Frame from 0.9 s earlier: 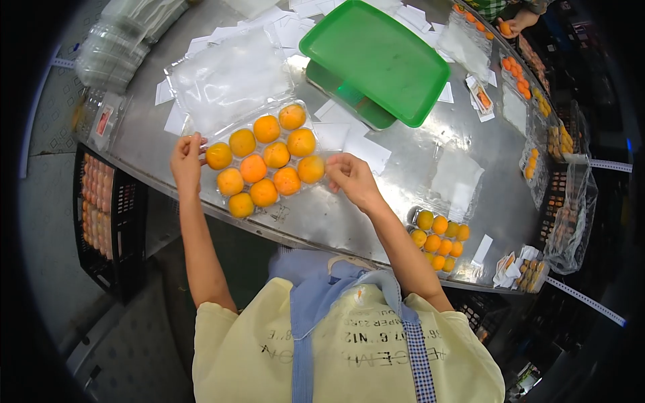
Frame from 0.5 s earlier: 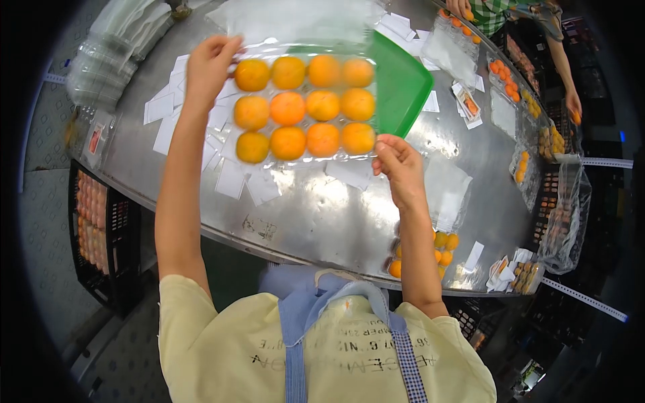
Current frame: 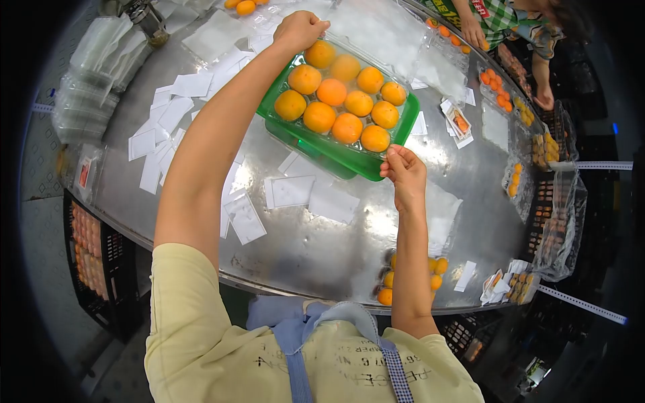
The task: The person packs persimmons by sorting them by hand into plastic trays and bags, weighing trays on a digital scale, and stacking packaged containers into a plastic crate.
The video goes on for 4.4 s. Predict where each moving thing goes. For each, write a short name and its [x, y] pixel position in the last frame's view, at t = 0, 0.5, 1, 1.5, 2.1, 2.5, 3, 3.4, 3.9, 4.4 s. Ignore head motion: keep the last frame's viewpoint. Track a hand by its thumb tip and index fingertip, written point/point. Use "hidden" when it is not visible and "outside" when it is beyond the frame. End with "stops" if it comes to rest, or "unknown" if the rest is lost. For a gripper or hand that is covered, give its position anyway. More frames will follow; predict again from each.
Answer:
orange persimmon: [304, 80] [304, 80] [307, 80] [259, 148] [317, 256] [338, 264] stops
orange persimmon: [345, 69] [341, 71] [341, 71] [341, 71] [341, 71] [340, 69] [350, 160] [340, 231] stops
left hand: [327, 24]/[316, 31] [312, 47]/[302, 38] [314, 82]/[303, 61] [257, 114]/[280, 131] [318, 266]/[324, 244] [334, 276]/[343, 255] [314, 234]/[313, 221] [298, 223]/[300, 215] [307, 236]/[308, 232] [330, 220]/[332, 210]
right hand: [391, 149]/[389, 148] [389, 166]/[391, 159] [381, 182]/[382, 176] [388, 176]/[386, 171] [376, 85]/[378, 76] [338, 76]/[346, 58] [347, 172]/[351, 138] [342, 226]/[343, 206] [349, 108]/[362, 95] [360, 109]/[377, 93]

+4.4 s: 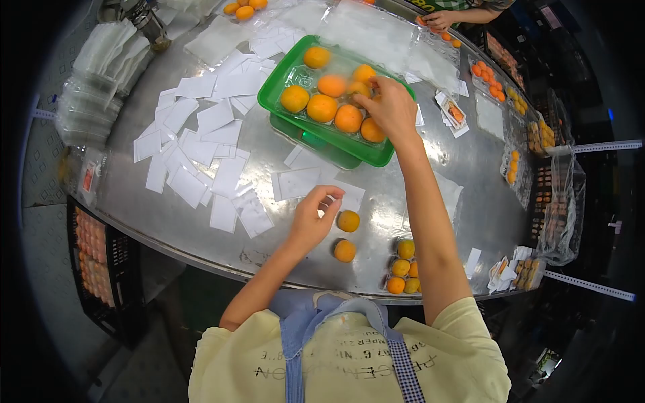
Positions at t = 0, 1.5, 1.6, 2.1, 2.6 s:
orange persimmon: [358, 92] [335, 233] [337, 236] [391, 246] [587, 249]
left hand: [337, 204]/[339, 194] [327, 214]/[351, 239] [330, 218]/[353, 245] [343, 246]/[362, 250] [365, 263]/[367, 263]
right hand: [360, 98]/[375, 84] [348, 235]/[339, 219] [357, 238]/[343, 223] [400, 257]/[399, 241] [559, 233]/[558, 227]

